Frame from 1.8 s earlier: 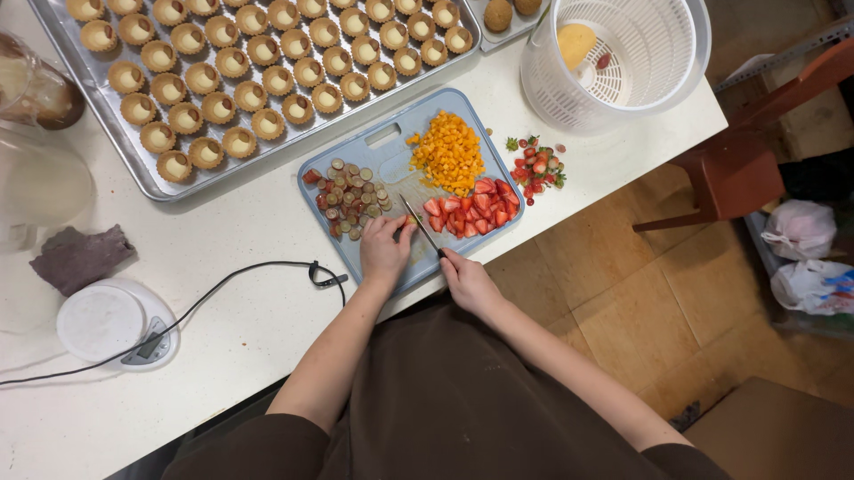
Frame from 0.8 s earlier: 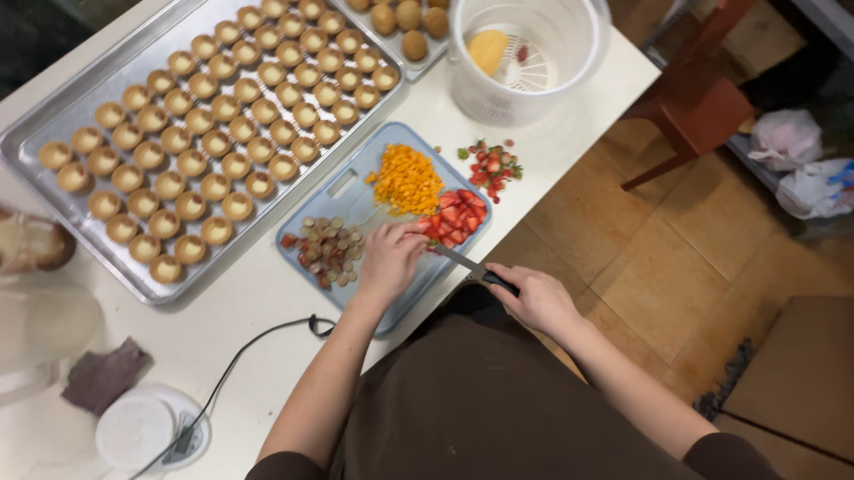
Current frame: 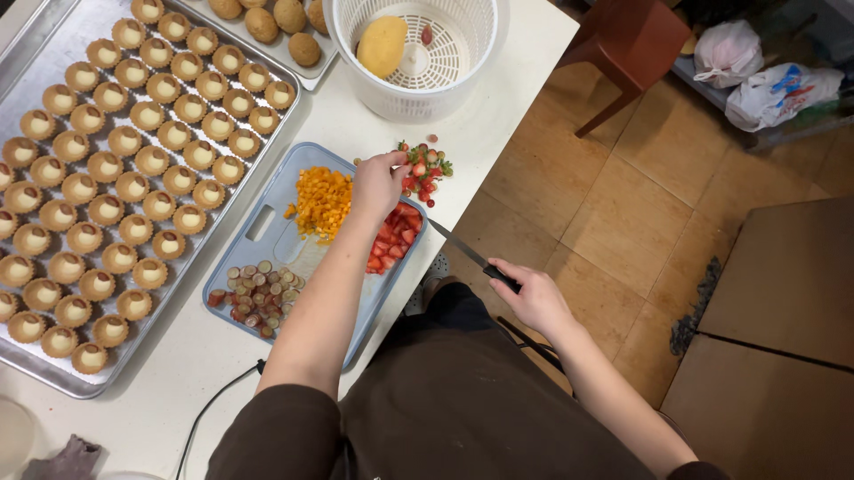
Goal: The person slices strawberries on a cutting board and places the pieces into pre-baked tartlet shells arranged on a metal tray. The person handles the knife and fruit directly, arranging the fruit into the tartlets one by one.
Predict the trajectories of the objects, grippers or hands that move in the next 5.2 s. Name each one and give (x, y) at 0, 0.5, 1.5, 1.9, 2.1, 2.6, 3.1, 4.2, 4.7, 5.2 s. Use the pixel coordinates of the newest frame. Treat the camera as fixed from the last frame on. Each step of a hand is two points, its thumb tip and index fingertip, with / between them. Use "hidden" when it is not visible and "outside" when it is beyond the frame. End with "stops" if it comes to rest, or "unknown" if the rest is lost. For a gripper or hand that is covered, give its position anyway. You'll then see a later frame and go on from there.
black-handled kitchen knife: (478, 259) (435, 276) (380, 282) (367, 281) (365, 284) (400, 289) (426, 278) (517, 216) (512, 199) (506, 181)
strawberry with a pale top: hidden (345, 275) (334, 274) (331, 275) (327, 274) (329, 274) hidden hidden hidden (316, 274)
left hand: (407, 165)/(405, 155) (351, 274)/(351, 260) (345, 278)/(335, 271) (339, 275)/(332, 271) (334, 275)/(327, 271) (334, 274)/(328, 272) (372, 278)/(367, 251) (409, 162)/(409, 142) unknown
right hand: (491, 282)/(490, 259) (454, 297)/(445, 282) (402, 298)/(395, 287) (387, 295)/(382, 285) (385, 300)/(377, 287) (426, 302)/(423, 291) (459, 298)/(450, 277) (529, 235)/(522, 220) unknown

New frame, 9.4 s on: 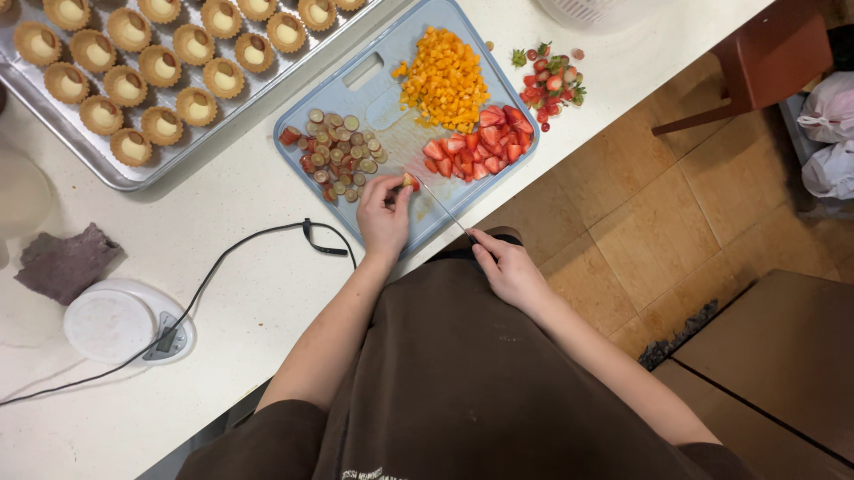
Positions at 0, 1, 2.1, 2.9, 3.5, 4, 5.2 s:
left hand: (409, 188)/(402, 181) (409, 186)/(404, 178) (407, 185)/(404, 174) (411, 188)/(409, 172) (411, 185)/(406, 181) (410, 186)/(406, 180) (413, 196)/(422, 179)
right hand: (476, 248)/(470, 231) (464, 245)/(458, 226) (479, 253)/(473, 235) (471, 243)/(467, 222) (468, 244)/(461, 223) (458, 240)/(452, 219) (481, 245)/(475, 227)

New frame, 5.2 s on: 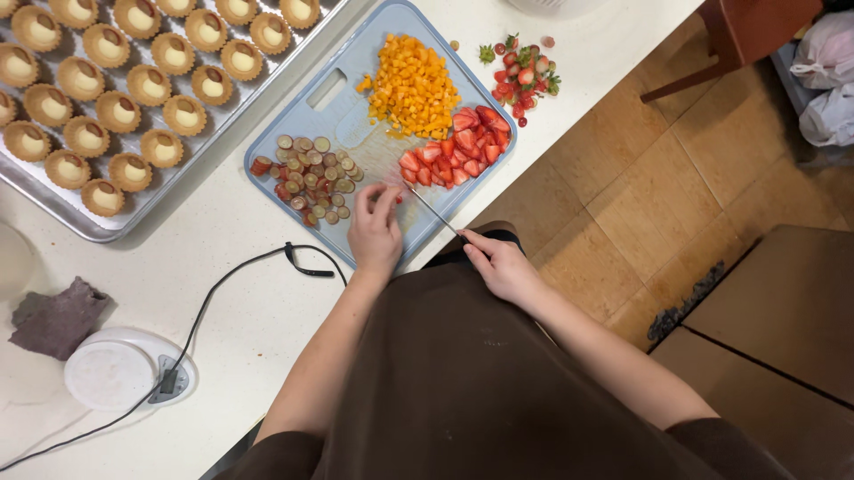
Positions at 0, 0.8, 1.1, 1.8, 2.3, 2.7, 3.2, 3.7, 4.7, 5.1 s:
black-handled kitchen knife: (447, 224) (448, 227) (442, 234) (460, 230) (487, 218) (502, 229) (513, 253) (437, 225) stops
red strawberry slice: hidden (403, 192) (404, 192) (422, 178) hidden hidden hidden hidden hidden hidden
left hand: (392, 207)/(399, 189) (388, 201)/(380, 196) stops
right hand: (466, 249)/(459, 231) (466, 252)/(459, 233) (460, 257)/(452, 238) (476, 254)/(469, 236) (505, 223)/(497, 233) (524, 235)/(516, 246) (535, 256)/(520, 267) (455, 244)/(448, 230) (447, 243)/(440, 232) (447, 242)/(439, 231)

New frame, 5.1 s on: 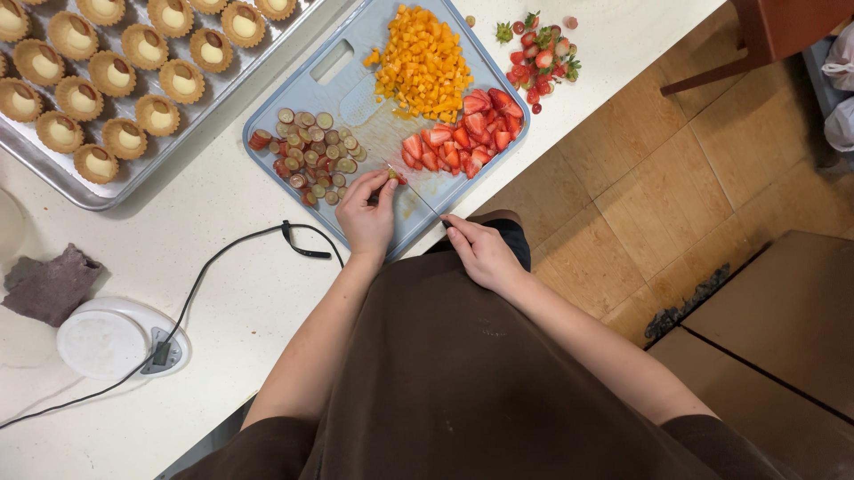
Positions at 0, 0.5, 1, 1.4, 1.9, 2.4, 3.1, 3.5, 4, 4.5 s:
black-handled kitchen knife: (435, 212) (430, 208) (431, 213) (455, 229) (452, 225) (453, 221) (463, 213) (442, 220) (436, 216) (433, 217)
red strawberry slice: hidden hidden hidden (405, 181) (403, 183) (405, 171) (419, 160) stops
right hand: (450, 231)/(443, 218) (444, 225)/(438, 213) (445, 232)/(444, 225) (471, 246)/(470, 240) (474, 247)/(469, 236) (471, 243)/(468, 234) (480, 235)/(477, 225) (459, 240)/(454, 229) (451, 235)/(446, 225) (446, 235)/(443, 227)

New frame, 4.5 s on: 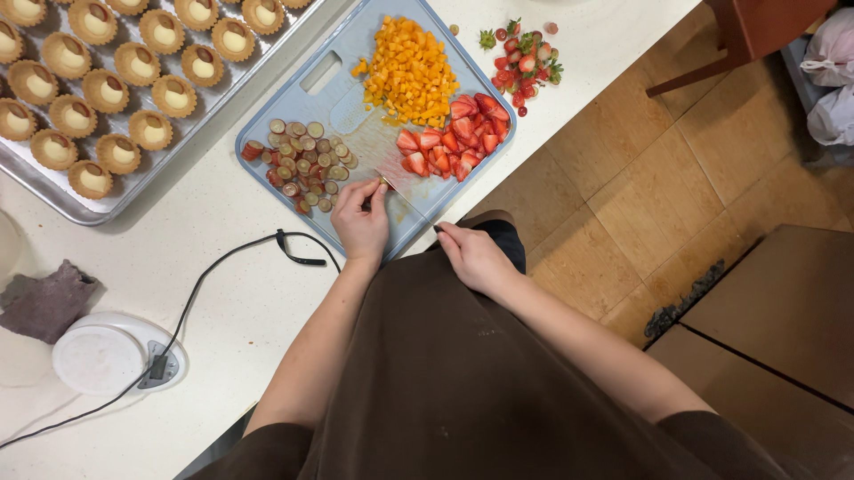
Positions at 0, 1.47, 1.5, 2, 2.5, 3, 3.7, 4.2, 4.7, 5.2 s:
black-handled kitchen knife: (426, 219) (449, 219) (446, 219) (429, 221) (422, 215) (423, 218) (443, 218) (443, 219) (427, 220) (422, 218)
right hand: (439, 235)/(436, 228) (466, 240)/(463, 231) (465, 242)/(462, 233) (446, 239)/(441, 229) (437, 234)/(435, 225) (435, 235)/(431, 225) (463, 239)/(460, 233) (461, 236)/(460, 229) (446, 239)/(441, 229) (439, 238)/(436, 229)

